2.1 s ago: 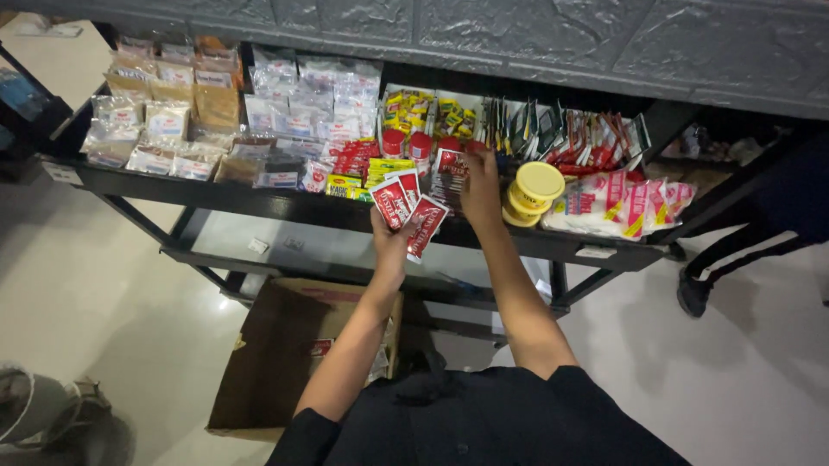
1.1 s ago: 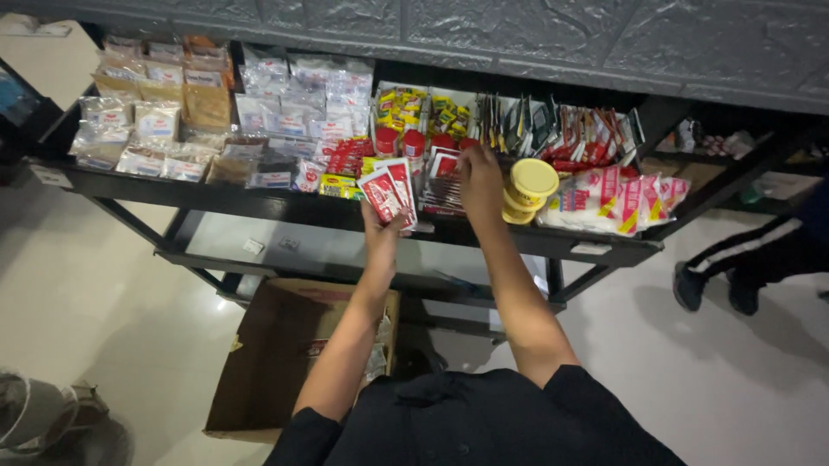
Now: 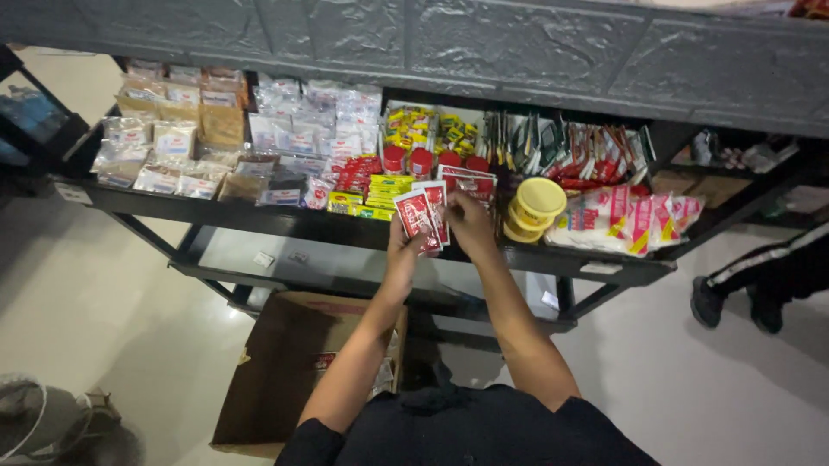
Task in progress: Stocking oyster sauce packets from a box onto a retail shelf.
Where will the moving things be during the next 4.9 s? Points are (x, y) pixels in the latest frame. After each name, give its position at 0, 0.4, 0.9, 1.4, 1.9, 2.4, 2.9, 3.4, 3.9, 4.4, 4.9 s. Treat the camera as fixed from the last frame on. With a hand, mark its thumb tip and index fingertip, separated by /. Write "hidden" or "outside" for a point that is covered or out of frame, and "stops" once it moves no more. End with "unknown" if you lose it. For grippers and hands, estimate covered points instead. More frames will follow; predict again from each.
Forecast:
red oyster sauce packet: (435, 210) (453, 187) hidden hidden hidden hidden hidden hidden hidden hidden hidden
red oyster sauce packet: (417, 220) (415, 215) (420, 211) (451, 187) (455, 197) (457, 201) hidden hidden hidden hidden hidden
red oyster sauce packet: hidden hidden hidden hidden hidden hidden hidden (369, 381) (369, 381) (363, 391) (329, 412)
left hand: (424, 230)/(412, 207) (419, 226)/(404, 204) (419, 219)/(409, 198) (441, 189)/(429, 179) (434, 194)/(431, 178) (439, 209)/(437, 190) (371, 367)/(370, 344) (356, 455)/(350, 441) (343, 435)/(337, 427) (350, 426)/(347, 417) (351, 428)/(349, 424)
right hand: (444, 206)/(447, 204) (467, 181)/(461, 172) (454, 199)/(456, 195) (464, 195)/(469, 188) (463, 215)/(463, 195) (451, 237)/(457, 211) (408, 344)/(396, 326) (392, 401)/(383, 391) (374, 374)/(370, 369) (366, 383)/(365, 375) (377, 409)/(371, 407)

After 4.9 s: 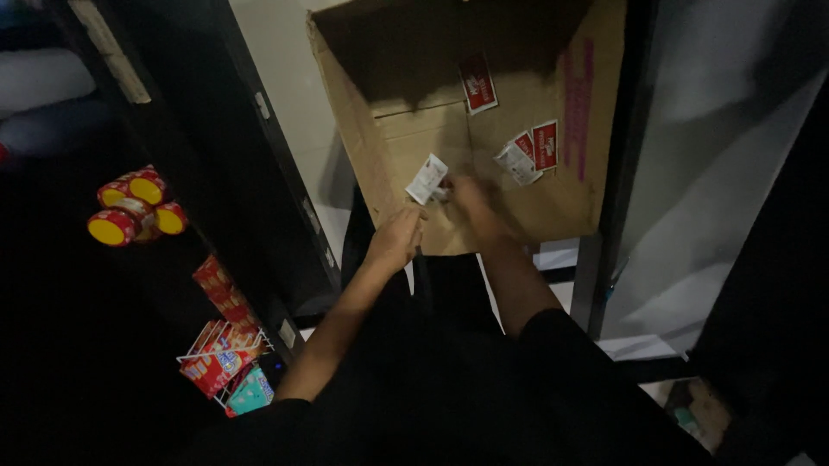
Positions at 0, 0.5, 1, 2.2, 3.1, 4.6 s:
red oyster sauce packet: (426, 179) (421, 176) (438, 172) outside outside hidden
red oyster sauce packet: (443, 193) (490, 169) (465, 196) outside hidden hidden
left hand: (420, 230)/(423, 219) (418, 201)/(410, 183) (450, 211)/(453, 201) outside outside (392, 225)/(404, 206)
right hand: (444, 198)/(443, 182) (493, 183)/(492, 163) (470, 247)/(468, 221) outside outside (483, 276)/(494, 257)

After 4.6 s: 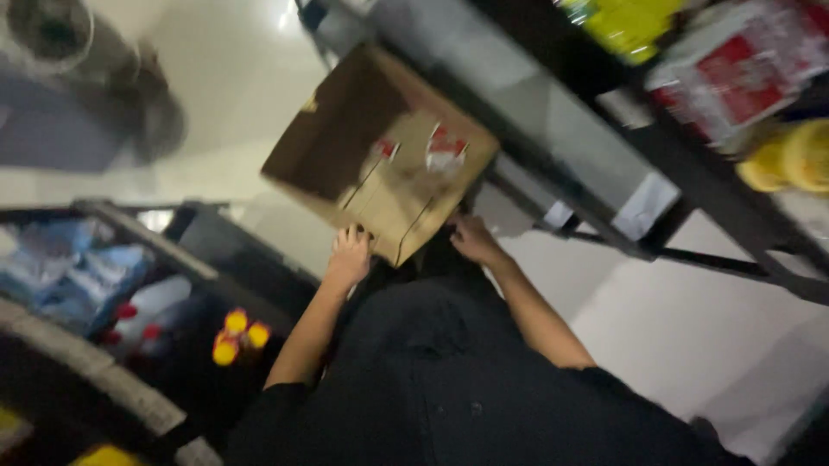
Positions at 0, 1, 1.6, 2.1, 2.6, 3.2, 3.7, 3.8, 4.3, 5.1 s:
bunch of red oyster sauce packets: (446, 149) (441, 145) (428, 165) (376, 232) (370, 280) (328, 285) (318, 124) (327, 126) (444, 133) (509, 230)
left hand: (370, 248)/(369, 233) (400, 221)/(400, 217) (406, 204)/(401, 203) (373, 247)/(365, 247) (366, 297)/(357, 300) (329, 308)/(317, 306) (291, 151)/(302, 125) (296, 137)/(308, 114) (408, 125)/(432, 118) (500, 226)/(506, 205)
right hand: (454, 236)/(449, 220) (446, 159)/(427, 138) (422, 156)/(420, 148) (372, 227)/(369, 227) (354, 277)/(358, 278) (312, 275)/(315, 274) (327, 179)/(305, 154) (342, 140)/(333, 118) (429, 174)/(417, 158) (543, 250)/(553, 247)

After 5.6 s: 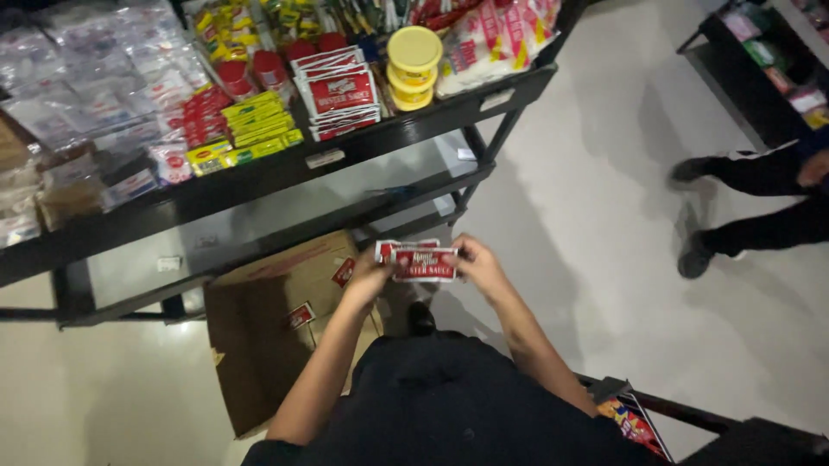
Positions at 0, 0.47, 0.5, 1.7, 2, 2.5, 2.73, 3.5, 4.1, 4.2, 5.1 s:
bunch of red oyster sauce packets: (421, 261) (364, 210) (361, 208) (301, 157) (327, 107) (339, 119) (338, 121) hidden hidden hidden hidden
red oyster sauce packet: (302, 315) (302, 315) (302, 315) (302, 315) (302, 315) (302, 315) (302, 315) (302, 315) (302, 315) (302, 315) (271, 321)
red oyster sauce packet: (345, 272) (345, 272) (345, 272) (345, 272) (345, 272) (345, 272) (345, 272) (345, 272) (345, 272) (345, 272) (325, 300)
left hand: (405, 263)/(401, 253) (364, 208)/(358, 196) (360, 207)/(354, 195) (303, 173)/(281, 152) (319, 118)/(305, 98) (327, 132)/(316, 111) (339, 157)/(328, 130) (359, 416)/(342, 408) (310, 359)/(299, 357) (312, 354)/(298, 354) (278, 326)/(282, 323)
right hand: (445, 259)/(450, 257) (382, 202)/(376, 188) (376, 199)/(372, 187) (353, 112)/(332, 81) (362, 123)/(352, 95) (357, 156)/(347, 119) (363, 174)/(354, 128) (394, 324)/(378, 318) (350, 303)/(348, 297) (358, 303)/(358, 296) (340, 305)/(336, 303)

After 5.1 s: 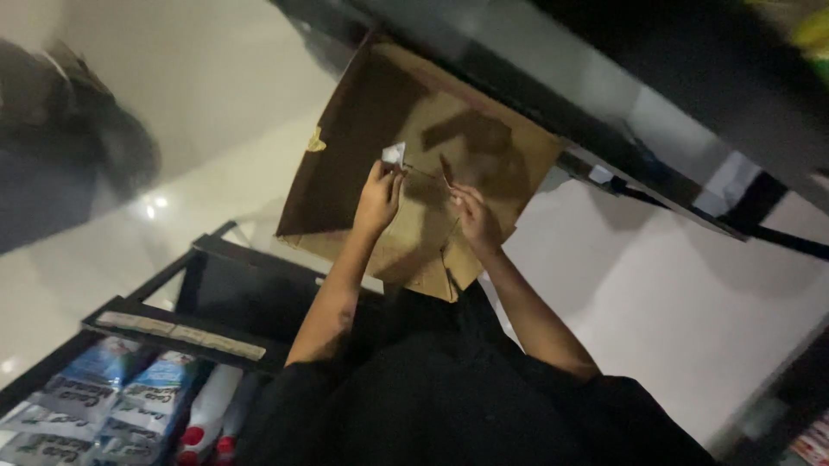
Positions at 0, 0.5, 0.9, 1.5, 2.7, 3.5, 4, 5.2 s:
red oyster sauce packet: (394, 157) (470, 215) (565, 255) (788, 302) outside outside outside hidden
red oyster sauce packet: (447, 173) (546, 235) (668, 287) outside outside hidden hidden hidden
left hand: (399, 175)/(402, 171) (445, 200)/(429, 201) (538, 229)/(537, 199) outside outside outside outside (374, 306)/(373, 288)
right hand: (459, 199)/(455, 190) (590, 258)/(596, 262) (706, 330)/(712, 335) outside outside outside outside (473, 265)/(466, 245)

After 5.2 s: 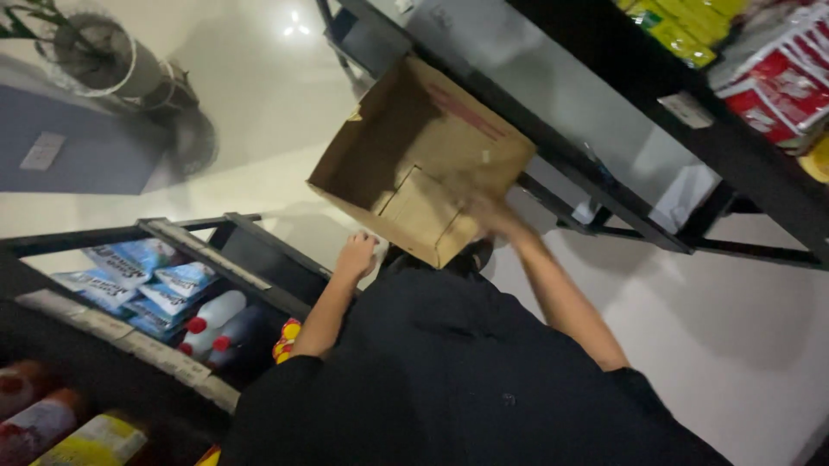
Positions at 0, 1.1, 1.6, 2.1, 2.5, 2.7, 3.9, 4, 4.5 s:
left hand: (374, 258)/(376, 243) (409, 216)/(413, 200) (428, 235)/(434, 225) (453, 261)/(453, 254) (497, 264)/(504, 253) (503, 259)/(512, 243) (406, 267)/(402, 263) (405, 263)/(400, 260) (433, 300)/(427, 302)
right hand: (461, 207)/(458, 197) (581, 204)/(568, 186) (616, 262)/(620, 243) (512, 287)/(511, 279) (461, 293)/(462, 278) (506, 316)/(498, 304) outside outside (469, 206)/(467, 201)

